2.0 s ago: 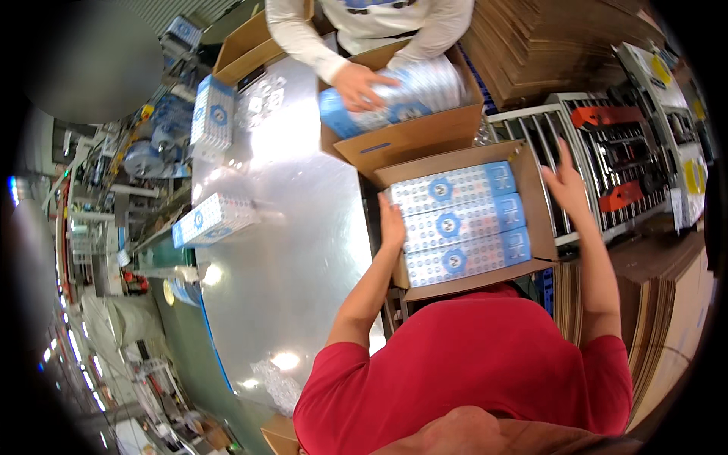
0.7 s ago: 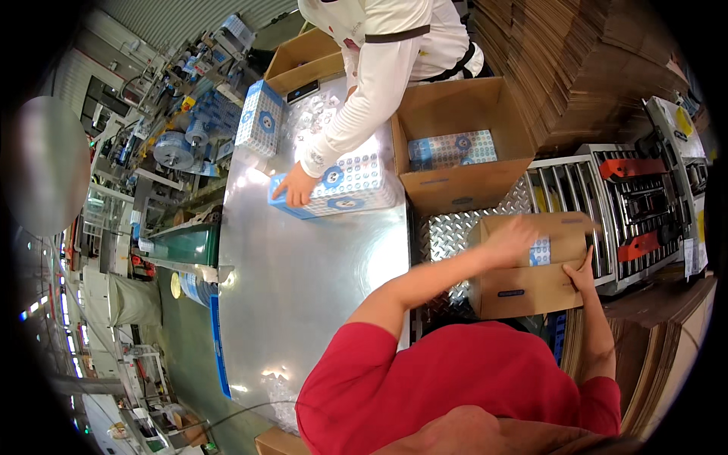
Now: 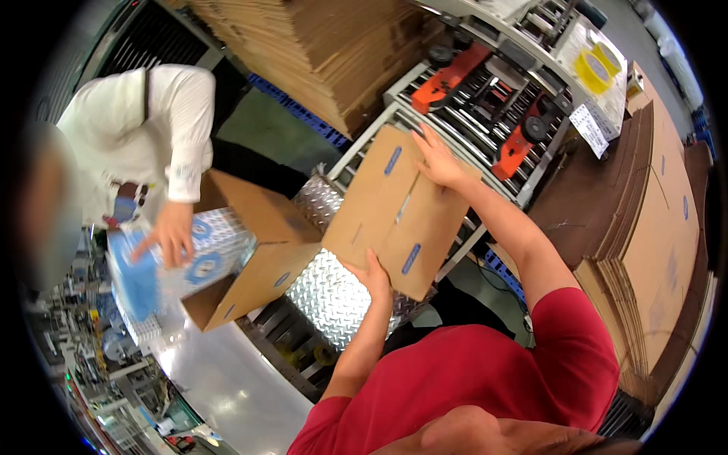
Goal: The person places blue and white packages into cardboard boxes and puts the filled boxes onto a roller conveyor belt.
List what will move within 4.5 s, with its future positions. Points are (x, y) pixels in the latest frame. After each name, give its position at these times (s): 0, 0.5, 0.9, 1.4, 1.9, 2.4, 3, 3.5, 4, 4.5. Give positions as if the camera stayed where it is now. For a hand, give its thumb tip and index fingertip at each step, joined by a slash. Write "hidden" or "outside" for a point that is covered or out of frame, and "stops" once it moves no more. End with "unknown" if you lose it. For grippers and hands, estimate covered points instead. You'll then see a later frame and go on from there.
brown cardboard box: (398, 212) (487, 95) (508, 109) (508, 109) hidden hidden hidden hidden hidden hidden
brown cardboard box: (662, 239) (662, 239) (662, 239) (653, 267) (507, 209) (382, 319) (327, 350) (287, 358) (349, 286) (320, 353)
left hand: (370, 250)/(340, 251) (427, 115)/(397, 114) (391, 282)/(390, 276) (381, 318)/(385, 312) (356, 334)/(359, 316) (321, 397)/(298, 385) (256, 356)/(250, 355) (302, 420)/(291, 388) (314, 322)/(311, 312) (399, 352)/(379, 322)
right hand: (417, 161)/(415, 138) (462, 215)/(459, 197) (601, 265)/(619, 243) (579, 290)/(582, 289) (612, 325)/(620, 313) (419, 312)/(437, 303) (427, 390)/(436, 366) (316, 369)/(286, 370) (388, 270)/(377, 237) (446, 249)/(432, 241)

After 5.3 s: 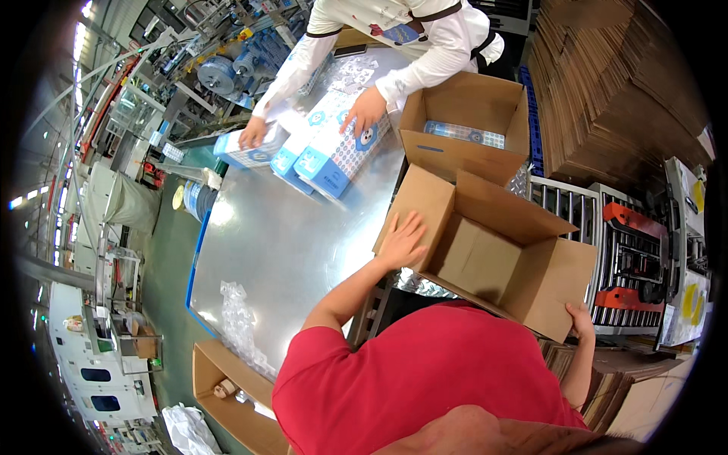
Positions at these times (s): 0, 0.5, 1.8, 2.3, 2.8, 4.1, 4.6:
brown cardboard box: (489, 250) (491, 242) (483, 233) (473, 227) (478, 220) (478, 231) (478, 231)
blue and white package: (167, 148) (167, 148) (238, 150) (260, 176) (267, 193) (295, 216) (581, 257)
blue and white package: hidden hidden (153, 147) (153, 147) (153, 147) (283, 204) (465, 158)
left hand: (426, 249)/(424, 220) (418, 257)/(410, 260) (278, 141)/(267, 137) (331, 200)/(323, 185) (348, 213)/(338, 187) (303, 216)/(282, 185) (417, 202)/(421, 149)
right hand: (567, 302)/(566, 294) (546, 276)/(542, 268) (533, 257)/(535, 250) (526, 254)/(523, 245) (531, 254)/(528, 245) (354, 230)/(333, 210) (595, 271)/(583, 247)

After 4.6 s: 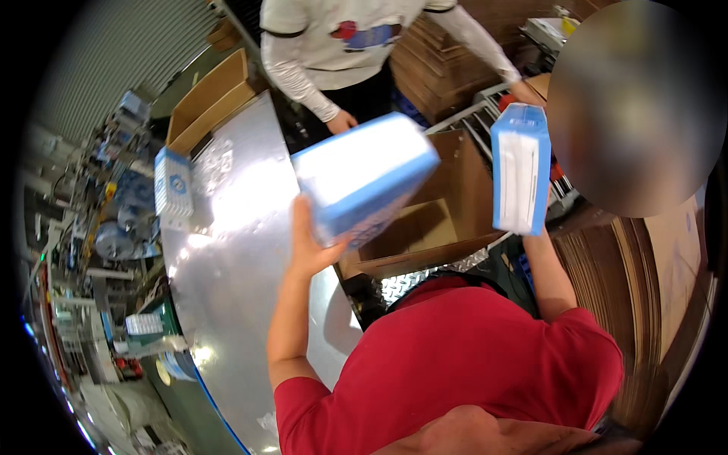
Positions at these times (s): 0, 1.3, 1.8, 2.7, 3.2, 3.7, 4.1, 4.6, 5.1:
blue and white package: (521, 171) (417, 229) (407, 217) stops
blue and white package: (364, 182) (423, 261) (423, 261) (423, 261) (423, 261) hidden hidden hidden hidden
blue and white package: (144, 324) (194, 293) (248, 303) (280, 299) (323, 232) (499, 144) (412, 210) (401, 223) (413, 210)
blue and white package: hidden (118, 332) (118, 332) (203, 296) (248, 320) (416, 267) (440, 260) (436, 256) (436, 256)
small clear plastic packets: hidden hidden hidden hidden hidden hidden hidden (299, 429) (289, 384)
left hand: (350, 239)/(319, 193) (203, 273)/(189, 276) (332, 319)/(323, 300) (261, 317)/(259, 309) (282, 286)/(259, 252) (436, 255)/(432, 235) (433, 253)/(430, 249) (312, 425)/(298, 432) (291, 377)/(282, 377)
right hand: (541, 170)/(515, 159) (417, 263)/(405, 251) (321, 272)/(281, 279) (328, 291)/(290, 291) (429, 237)/(394, 169) (533, 180)/(519, 172) (424, 212)/(400, 209) (422, 212)/(405, 205) (457, 211)/(444, 204)

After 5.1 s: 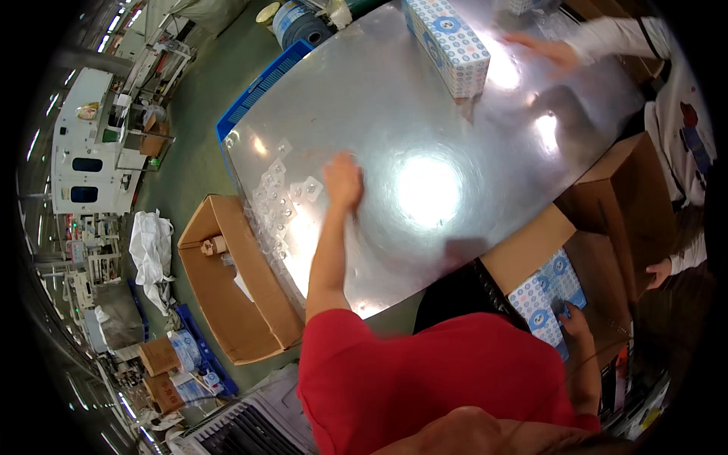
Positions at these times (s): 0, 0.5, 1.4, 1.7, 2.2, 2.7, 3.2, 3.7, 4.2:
blue and white package: hidden hidden hidden outside outside outside outside (494, 36) (585, 246)
small clear plastic packets: (345, 168) (414, 206) (563, 265) (549, 269) (538, 255) hidden hidden hidden hidden
left hand: (356, 169)/(350, 156) (417, 223)/(395, 189) (566, 285)/(570, 281) (547, 284)/(565, 274) (435, 207)/(442, 202) (417, 207)/(426, 187) (431, 114)/(427, 90) (469, 33)/(460, 22) (486, 235)/(515, 225)
right hand: (560, 317)/(564, 301) (556, 302)/(561, 286) (579, 268)/(564, 256) (556, 260)/(541, 254) (548, 246)/(550, 251) (552, 309)/(557, 304) (538, 283)/(545, 270) (524, 293)/(532, 278) (519, 226)/(514, 166)

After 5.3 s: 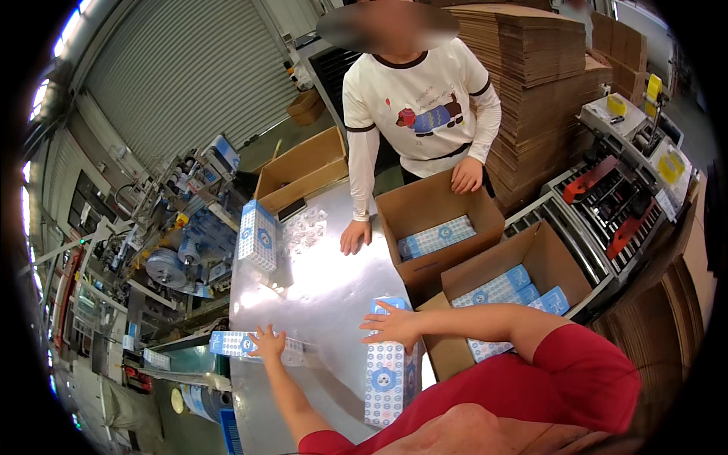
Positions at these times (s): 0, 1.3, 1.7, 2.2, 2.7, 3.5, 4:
brown cardboard box: (508, 298) (508, 298) (508, 298) (508, 298) (529, 291) (538, 270) (558, 254)
blue and white package: (389, 364) (586, 240) (574, 219) (495, 277) (505, 276) hidden hidden
blue and white package: (257, 347) (401, 293) (487, 300) (509, 301) (519, 300) (519, 300) hidden
left hand: (282, 335)/(272, 327) (371, 344)/(340, 317) (500, 310)/(501, 290) (483, 313)/(482, 293) (458, 322)/(445, 319) (498, 243)/(495, 233) (497, 301)/(478, 301)
right hand: (413, 353)/(363, 342) (606, 251)/(595, 246) (597, 245)/(577, 234) (520, 313)/(507, 279) (544, 306)/(541, 272) (550, 290)/(569, 253) (551, 249)/(559, 241)

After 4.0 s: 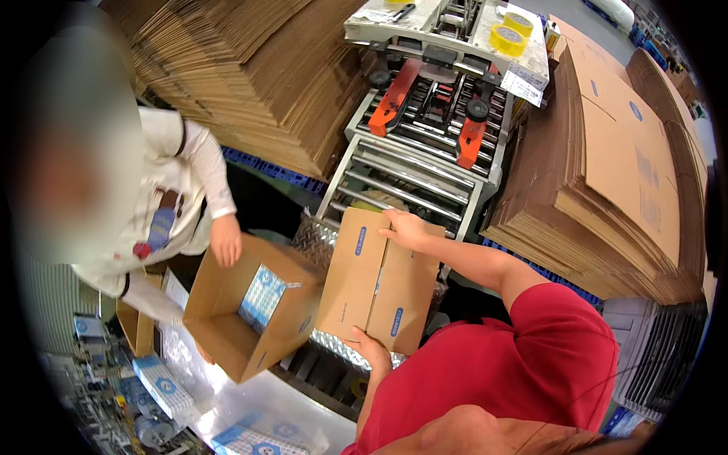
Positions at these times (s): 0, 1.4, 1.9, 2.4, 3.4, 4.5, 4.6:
brown cardboard box: (379, 279) (468, 110) hidden hidden hidden hidden hidden
brown cardboard box: (626, 154) (652, 188) (528, 261) (370, 338) (343, 417) (393, 266) (400, 297)
left hand: (354, 327)/(340, 329) (411, 330)/(412, 335) (399, 323)/(402, 312) (390, 402)/(385, 397) (347, 421)/(331, 409) (363, 333)/(362, 329) (368, 366)/(350, 353)
right hand: (381, 231)/(387, 211) (582, 214)/(584, 190) (623, 262)/(639, 260) (475, 229)/(491, 219) (395, 414)/(370, 419) (446, 172)/(439, 181) (439, 191)/(426, 206)

